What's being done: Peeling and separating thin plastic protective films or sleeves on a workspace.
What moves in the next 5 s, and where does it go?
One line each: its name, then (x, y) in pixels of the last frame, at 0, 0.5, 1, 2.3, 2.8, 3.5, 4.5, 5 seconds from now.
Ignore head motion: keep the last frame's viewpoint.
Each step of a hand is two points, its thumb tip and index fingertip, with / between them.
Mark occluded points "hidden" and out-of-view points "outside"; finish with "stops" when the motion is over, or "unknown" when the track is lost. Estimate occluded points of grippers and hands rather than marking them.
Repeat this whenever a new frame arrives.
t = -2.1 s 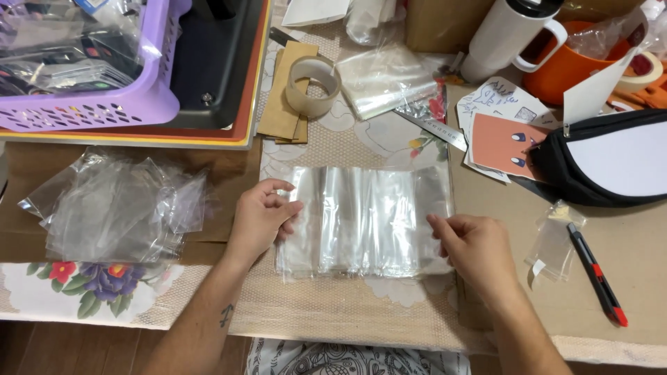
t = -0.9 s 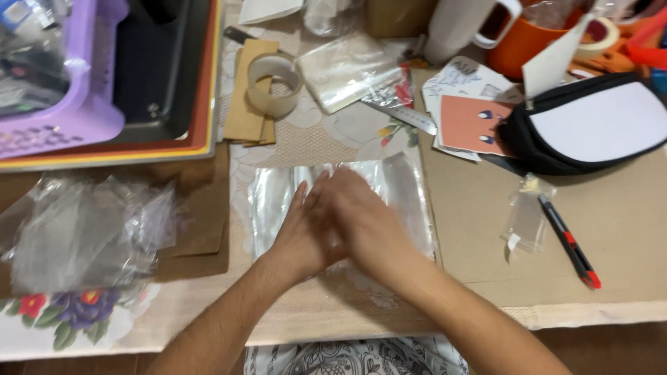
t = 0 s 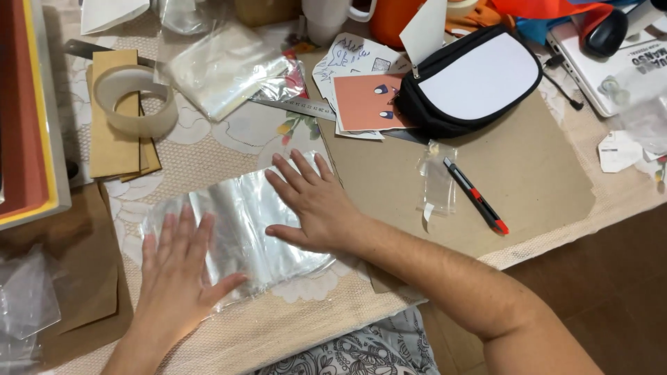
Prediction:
left hand: (244, 275)/(206, 211) (193, 240)/(166, 196) (283, 229)/(256, 187) (256, 251)/(211, 199) (319, 268)/(315, 252) (294, 243)/(299, 237) (275, 229)/(269, 216) (295, 236)/(294, 214)
right hand: (268, 230)/(265, 170) (263, 232)/(265, 169) (267, 232)/(266, 174) (305, 190)/(294, 135) (327, 185)/(321, 181) (339, 237)/(324, 235) (334, 233)/(314, 231) (350, 248)/(322, 243)

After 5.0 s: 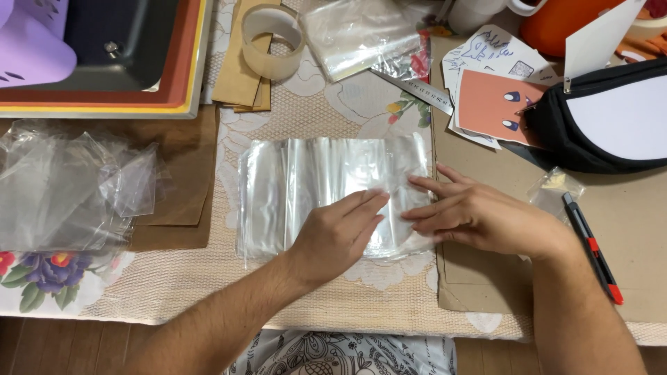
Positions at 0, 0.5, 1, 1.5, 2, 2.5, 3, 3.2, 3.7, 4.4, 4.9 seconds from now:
left hand: (379, 218)/(388, 195) (388, 231)/(391, 211) (382, 220)/(384, 214) (362, 223)/(390, 204) (391, 241)/(388, 219) (386, 223)/(390, 218) (386, 224)/(382, 221) (380, 212)/(379, 212) (360, 209)/(397, 191) (375, 207)/(374, 206) (396, 229)/(390, 210)
right hand: (433, 250)/(404, 235) (414, 224)/(409, 222) (416, 217)/(422, 184) (448, 230)/(408, 226) (418, 212)/(414, 206) (418, 205)/(417, 199) (419, 225)/(422, 202) (417, 225)/(412, 218) (414, 209)/(413, 202) (416, 224)/(418, 193) (404, 206)/(409, 198)

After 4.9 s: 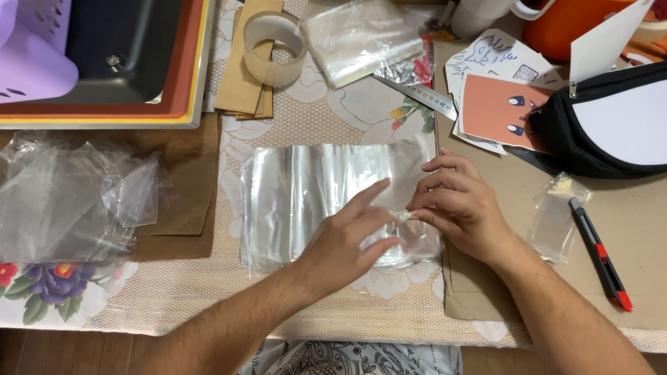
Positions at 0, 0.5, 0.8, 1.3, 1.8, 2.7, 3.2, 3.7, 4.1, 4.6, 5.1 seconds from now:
thin bunch of long clear plastic sleeves: hidden hidden hidden hidden hidden (352, 202) (342, 190) (350, 191) (356, 198) (354, 190) (357, 196)
left hand: (400, 238)/(393, 219) (375, 223)/(384, 200) (380, 227)/(400, 214) (392, 225)/(387, 225) (374, 223)/(403, 208) (388, 233)/(376, 228) (365, 199)/(362, 196) (364, 203)/(358, 157) (404, 239)/(401, 219) (376, 205)/(372, 205) (388, 227)/(404, 203)
right hand: (408, 213)/(413, 206) (437, 238)/(415, 227) (426, 218)/(424, 213) (438, 222)/(431, 221) (422, 221)/(418, 216) (425, 243)/(428, 205) (419, 231)/(408, 215) (413, 228)/(408, 226) (413, 211)/(403, 206) (425, 215)/(425, 212) (414, 203)/(417, 198)

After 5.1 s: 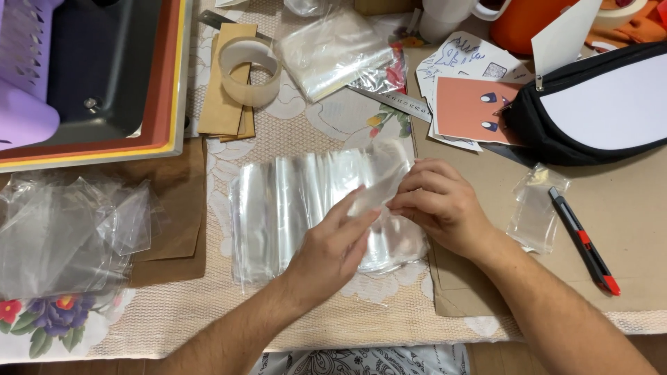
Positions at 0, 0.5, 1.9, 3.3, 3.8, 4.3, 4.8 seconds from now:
thin bunch of long clear plastic sleeves: (333, 205) (338, 202) (352, 158) (327, 90) (323, 95) (320, 107) (343, 80)
left hand: (365, 233)/(379, 208) (364, 229)/(372, 218) (287, 158)/(292, 147) (277, 113)/(272, 98) (274, 124)/(264, 95) (260, 134)/(250, 102) (260, 137)/(245, 93)
right hand: (390, 207)/(392, 202) (404, 171)/(375, 198) (406, 133)/(401, 127) (376, 100)/(384, 100) (375, 104)/(381, 100) (373, 111)/(378, 110) (427, 78)/(430, 76)

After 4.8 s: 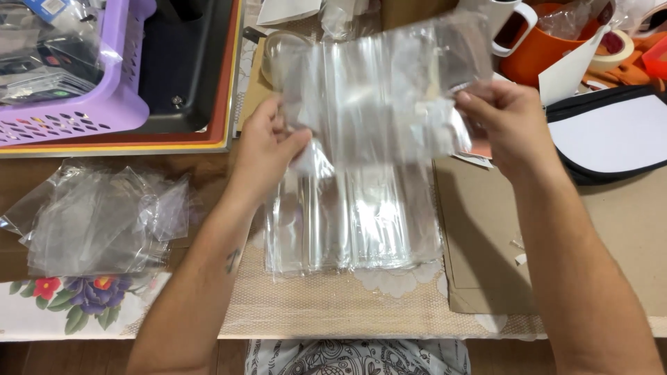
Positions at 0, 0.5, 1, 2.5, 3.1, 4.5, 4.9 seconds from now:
thin bunch of long clear plastic sleeves: (384, 96) (430, 246) (548, 268) hidden (362, 110) (406, 63) (358, 118)
small pack of clear plastic bags: (362, 66) (362, 66) (363, 72) (114, 262) (118, 239) (117, 250) (117, 250)
left hand: (312, 138)/(299, 101) (324, 250)/(328, 242) (357, 120)/(373, 74) (89, 283)/(102, 264) (104, 291)/(108, 260) (361, 127)/(357, 98) (316, 110)/(305, 85)
right hand: (453, 99)/(454, 97) (485, 263)/(481, 247) (611, 304)/(616, 298) unknown

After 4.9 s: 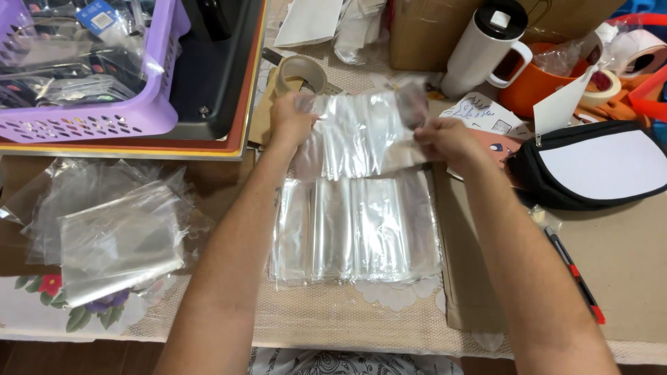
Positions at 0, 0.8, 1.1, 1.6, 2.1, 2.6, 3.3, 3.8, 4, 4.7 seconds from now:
roll of clear packing tape: (301, 79) (290, 65) stops
left hand: (322, 124)/(312, 100) (307, 108)/(316, 89) (404, 272)/(400, 242) (389, 268)/(400, 263) (363, 224)/(383, 225) (301, 239)/(309, 235) (415, 285)/(400, 245) (368, 236)/(371, 243) (373, 236)/(390, 224) (398, 249)/(399, 241)
right hand: (413, 132)/(418, 136) (400, 132)/(417, 123) (432, 183)/(427, 170) (426, 245)/(420, 242) (421, 241)/(414, 230) (405, 260)/(393, 242) (405, 241)/(394, 237) (425, 250)/(421, 242) (437, 252)/(418, 250) (418, 230)/(421, 223)

